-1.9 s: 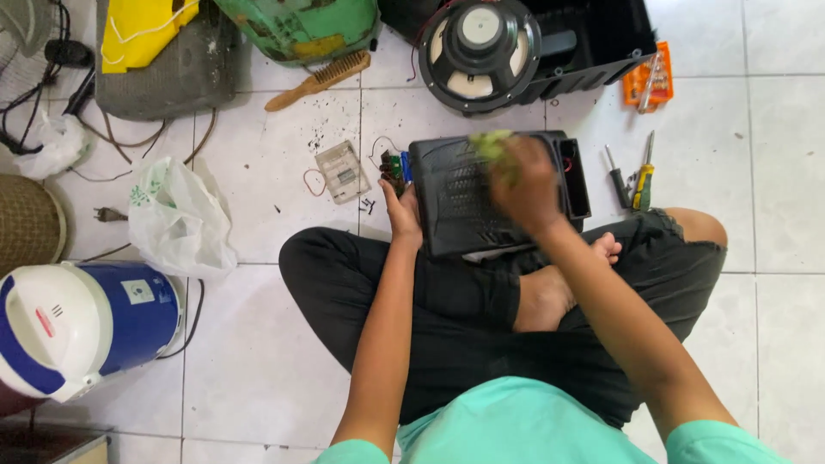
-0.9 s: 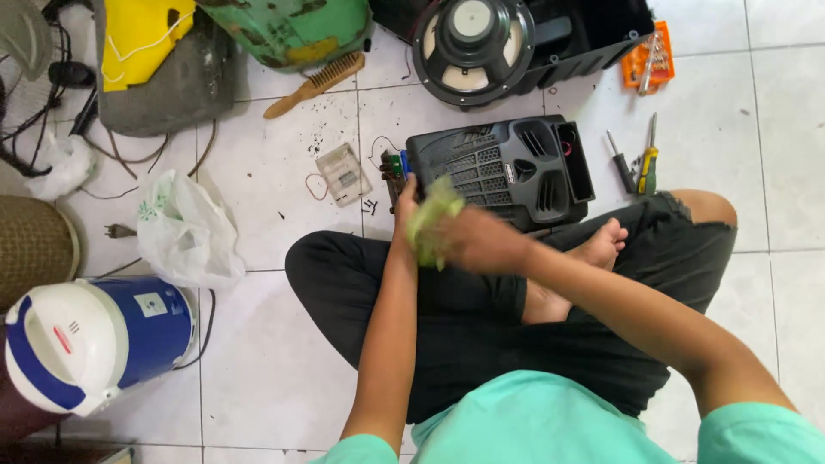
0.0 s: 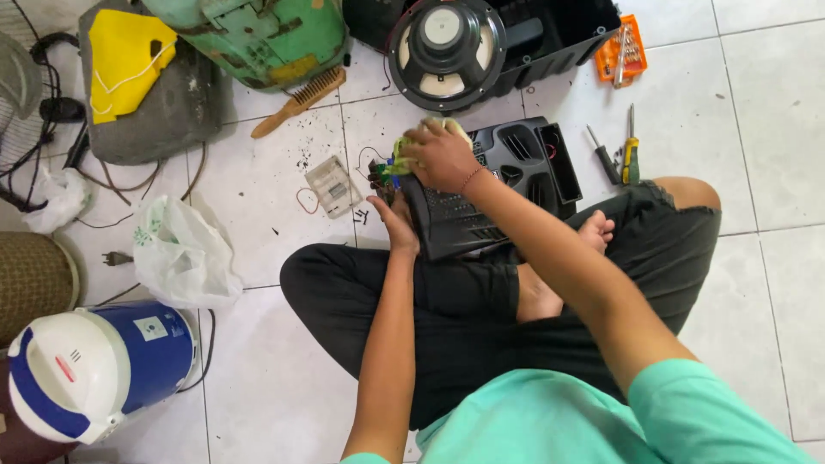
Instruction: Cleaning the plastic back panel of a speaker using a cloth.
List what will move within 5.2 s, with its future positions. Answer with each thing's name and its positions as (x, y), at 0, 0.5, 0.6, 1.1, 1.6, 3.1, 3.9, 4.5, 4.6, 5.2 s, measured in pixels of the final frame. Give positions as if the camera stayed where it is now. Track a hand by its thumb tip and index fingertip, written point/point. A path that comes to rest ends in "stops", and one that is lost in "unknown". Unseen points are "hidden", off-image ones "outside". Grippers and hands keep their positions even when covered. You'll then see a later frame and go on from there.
green cloth: (419, 144) (415, 147) (429, 122) (552, 109) (572, 144) (621, 155) (485, 140) (489, 132) (440, 152) (493, 144)
left hand: (369, 199)/(409, 175) (428, 191)/(418, 181) (440, 203)/(426, 195) (443, 201)/(428, 197) (422, 196)/(415, 200) (413, 199)/(419, 206) (429, 195)/(421, 204) (432, 196)/(424, 197) (432, 198)/(422, 195) (433, 197)/(425, 202)
right hand: (409, 164)/(405, 154) (418, 149)/(417, 136) (405, 148)/(398, 139) (556, 104)/(560, 100) (573, 139)/(577, 133) (630, 162)/(649, 134) (492, 151)/(493, 128) (495, 145)/(496, 123) (446, 156)/(442, 141) (493, 153)/(500, 140)

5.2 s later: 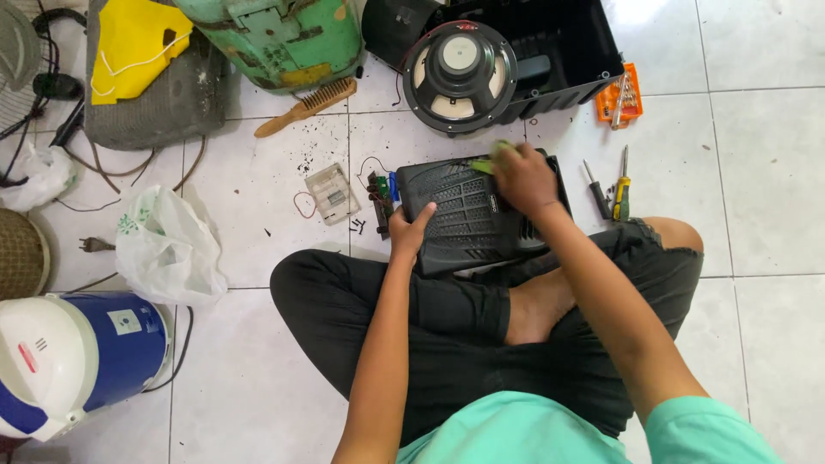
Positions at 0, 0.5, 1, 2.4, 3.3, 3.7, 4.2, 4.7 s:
green cloth: (494, 159) (525, 159) (525, 161) (563, 202) (562, 183) (553, 165) (574, 200) (502, 226)
left hand: (431, 204)/(422, 208) (434, 206)/(423, 211) (431, 205)/(420, 209) (433, 197)/(412, 207) (433, 201)/(408, 206) stops
right hand: (493, 167)/(502, 155) (519, 168)/(530, 149) (525, 172)/(536, 154) (553, 204)/(574, 196) (552, 185)/(575, 190) (544, 150)/(555, 153) (553, 196)/(584, 208) (502, 248)/(507, 222)

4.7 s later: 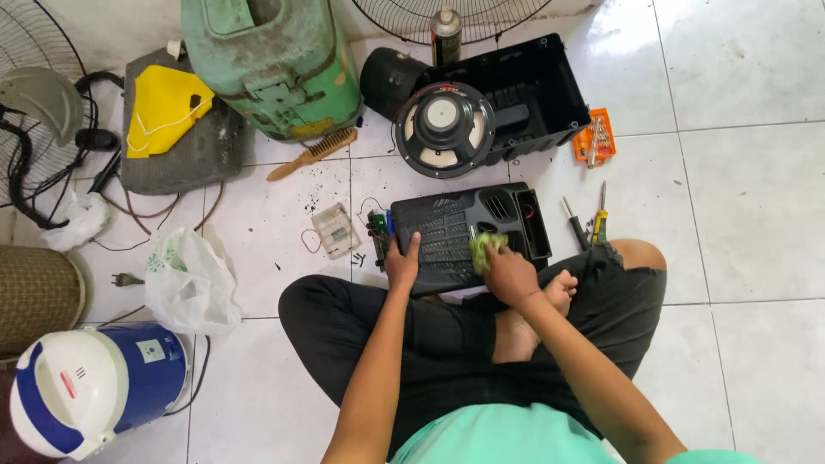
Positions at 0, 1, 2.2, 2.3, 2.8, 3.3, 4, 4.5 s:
green cloth: (485, 249) (517, 206) (454, 232) (472, 208) (468, 199) (410, 209) (409, 198) (398, 200)
left hand: (418, 230)/(396, 233) (417, 230)/(397, 235) (415, 226)/(393, 230) (415, 228)/(393, 229) (405, 231)/(399, 233) (405, 233)/(400, 238) (408, 233)/(402, 236) (397, 233)/(404, 234)
right hand: (485, 269)/(489, 245) (519, 223)/(528, 199) (466, 248)/(462, 231) (483, 217)/(482, 200) (476, 213)/(474, 184) (421, 210)/(407, 202) (420, 204)/(408, 191) (403, 203)/(390, 190)

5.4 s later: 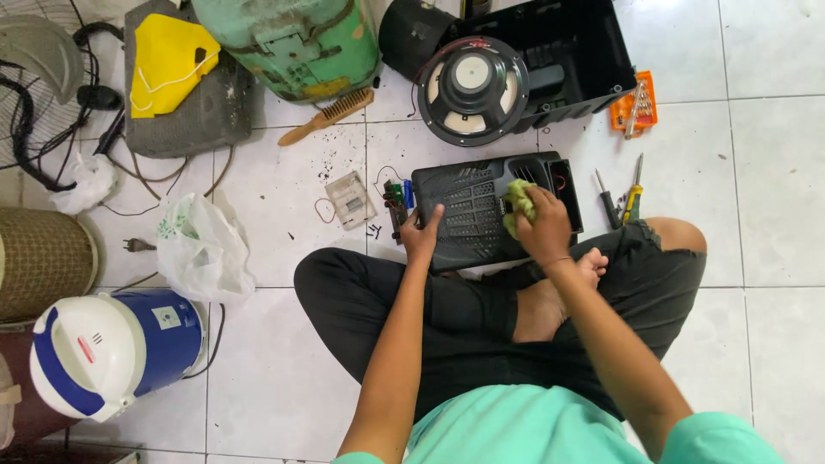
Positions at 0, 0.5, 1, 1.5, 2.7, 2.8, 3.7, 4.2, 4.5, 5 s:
green cloth: (518, 204) (519, 195) (515, 216) (510, 174) (542, 187) (539, 198) (488, 240) (506, 225) (541, 191) (452, 230)
right hand: (518, 211)/(522, 188) (511, 212)/(527, 186) (526, 234)/(525, 207) (516, 186)/(516, 167) (550, 204)/(553, 183) (547, 216)/(553, 191) (485, 272)/(493, 244) (505, 254)/(521, 226) (550, 207)/(565, 184) (466, 267)/(461, 237)

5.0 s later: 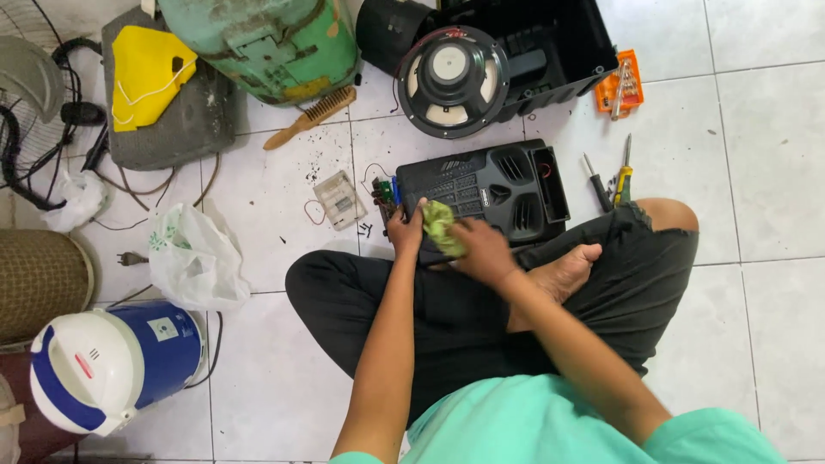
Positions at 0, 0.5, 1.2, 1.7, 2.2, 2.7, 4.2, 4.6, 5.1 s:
black plastic speaker panel: (480, 201) (480, 201) (482, 204) (482, 199) (496, 191) (511, 196) (481, 202) stops
green cloth: (441, 226) (487, 193) (500, 195) (483, 227) (554, 195) (511, 199) (560, 166) (574, 174) (598, 150)
left hand: (421, 199)/(404, 200) (424, 196)/(403, 203) (425, 197)/(405, 204) (423, 199)/(405, 198) (428, 194)/(429, 210) (420, 206)/(419, 216) (396, 213)/(406, 224) stops
right hand: (457, 262)/(450, 232) (477, 225)/(484, 197) (512, 214)/(516, 202) (499, 249)/(493, 228) (551, 200)/(568, 189) (519, 211)/(519, 209) (558, 174)/(568, 161) (570, 185)/(579, 168) (591, 160)/(603, 145)

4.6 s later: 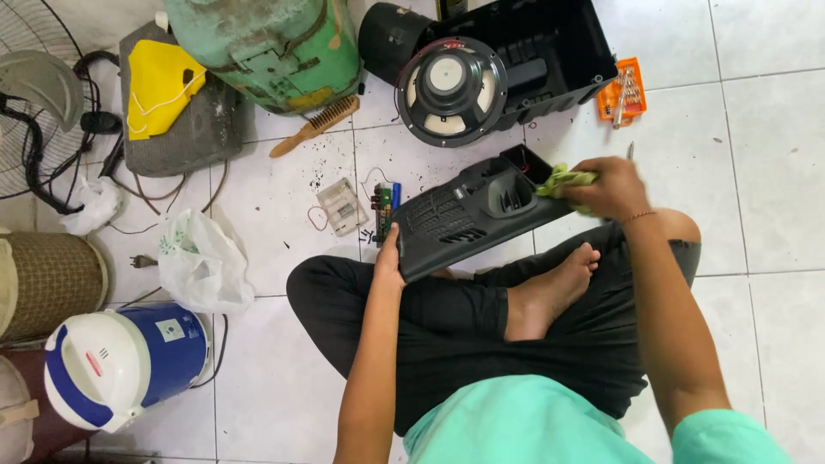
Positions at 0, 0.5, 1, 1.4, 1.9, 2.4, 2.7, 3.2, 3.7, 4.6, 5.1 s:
black plastic speaker panel: (480, 213) (476, 214) (464, 219) stops
green cloth: (566, 184) (589, 160) (515, 198) (512, 224) (508, 225) (518, 222) (521, 243) (515, 242) (521, 212) (474, 222) (496, 200)
left hand: (397, 221)/(405, 232) (396, 217)/(399, 234) (404, 226)/(409, 240) (411, 227)/(410, 242) (406, 225)/(406, 240) (408, 225)/(409, 238) (407, 225)/(407, 240) (408, 227)/(408, 241) (408, 229)/(410, 241) (418, 231)/(412, 237) (417, 232)/(410, 238)
right hand: (562, 195)/(571, 178) (582, 171)/(594, 156) (522, 206)/(523, 186) (514, 234)/(516, 222) (517, 235)/(512, 229) (528, 230)/(524, 219) (534, 243)/(524, 242) (522, 250)/(510, 244) (517, 216)/(522, 197) (470, 230)/(472, 207) (485, 199)/(496, 187)

